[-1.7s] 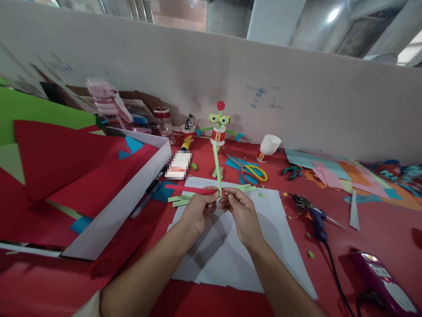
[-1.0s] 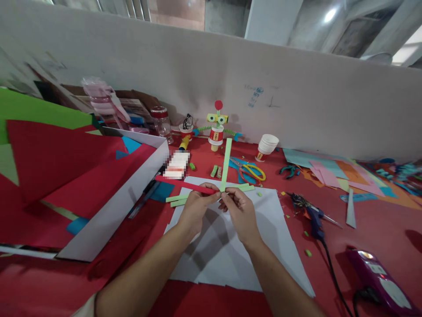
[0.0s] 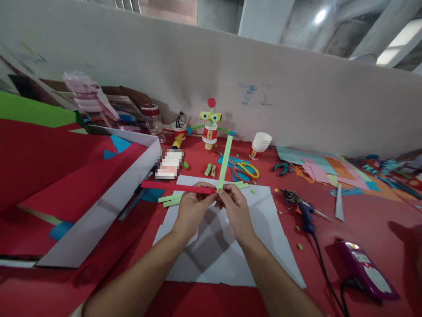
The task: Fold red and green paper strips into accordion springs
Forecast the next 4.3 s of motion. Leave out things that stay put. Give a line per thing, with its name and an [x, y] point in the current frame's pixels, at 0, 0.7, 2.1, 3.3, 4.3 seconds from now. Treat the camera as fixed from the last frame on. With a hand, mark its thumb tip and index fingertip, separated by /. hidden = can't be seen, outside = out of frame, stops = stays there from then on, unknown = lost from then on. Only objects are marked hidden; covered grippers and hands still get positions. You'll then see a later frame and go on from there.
right hand: [220, 189]/[219, 192] [218, 192]/[220, 194] [217, 193]/[215, 192] [218, 191]/[215, 201] [215, 193]/[213, 188]

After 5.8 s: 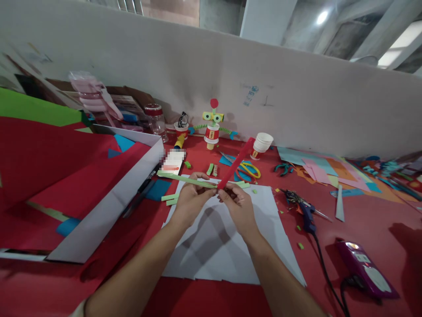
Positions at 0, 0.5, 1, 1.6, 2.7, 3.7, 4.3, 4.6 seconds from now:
left hand: [218, 189]/[208, 180] [217, 191]/[208, 177] [218, 193]/[208, 183] [218, 191]/[208, 181] [219, 189]/[212, 186] [222, 191]/[215, 190] [220, 191]/[209, 189] [218, 190]/[208, 190]
right hand: [220, 191]/[219, 186] [217, 194]/[214, 192] [217, 196]/[213, 193] [216, 195]/[214, 192] stops

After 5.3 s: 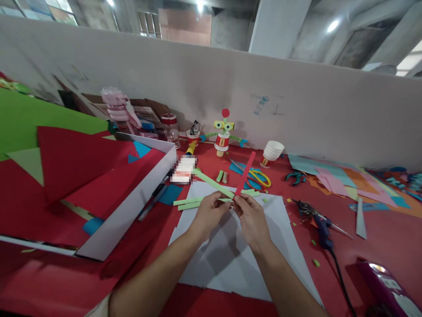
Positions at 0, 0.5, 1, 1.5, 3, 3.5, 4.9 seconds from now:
joined red and green paper strips: [235, 195] [239, 193] [242, 191] [235, 195] [227, 200] [229, 197] [229, 196]
left hand: [232, 204]/[234, 200] [227, 204]/[230, 200] [188, 176]/[188, 164] [236, 196]/[234, 201] [229, 202]/[224, 198] [230, 199]/[228, 197] [230, 198]/[226, 199]
right hand: [235, 196]/[236, 196] [239, 195]/[242, 196] [242, 193]/[244, 194] [234, 196]/[235, 197] [227, 203]/[227, 197] [231, 198]/[228, 195] [230, 201]/[228, 197]

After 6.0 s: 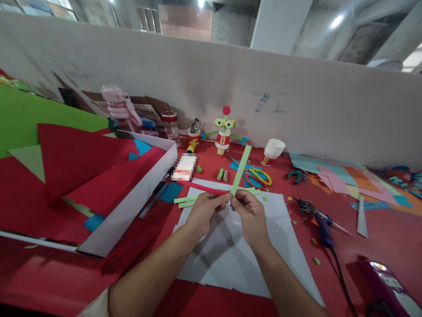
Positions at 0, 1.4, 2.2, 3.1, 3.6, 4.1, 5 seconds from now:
joined red and green paper strips: [232, 194] [222, 193] [229, 195] [230, 197] [232, 197] [234, 196] [229, 194]
left hand: [232, 196]/[231, 197] [222, 193]/[223, 195] [229, 196]/[228, 192] [231, 199]/[228, 196] [236, 199]/[230, 193] [238, 202]/[229, 197] [230, 196]/[226, 197]
right hand: [232, 198]/[231, 194] [227, 202]/[227, 191] [232, 199]/[229, 195] [229, 202]/[227, 201] [236, 195]/[239, 186] [236, 193]/[235, 202] [231, 197]/[229, 193]

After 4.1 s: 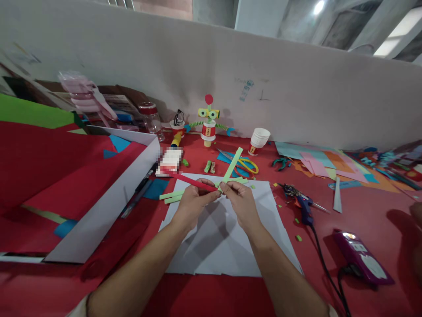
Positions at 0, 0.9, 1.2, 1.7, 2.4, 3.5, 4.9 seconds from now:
joined red and green paper strips: [220, 187] [215, 185] [215, 184] [217, 183] [215, 185] [216, 186] [211, 186]
left hand: [223, 192]/[214, 188] [216, 187]/[212, 188] stops
right hand: [221, 183]/[221, 192] [216, 187]/[215, 184] [217, 186]/[215, 184] [218, 186]/[216, 186] [215, 190]/[214, 183] [218, 187]/[213, 184] [217, 186]/[215, 191]

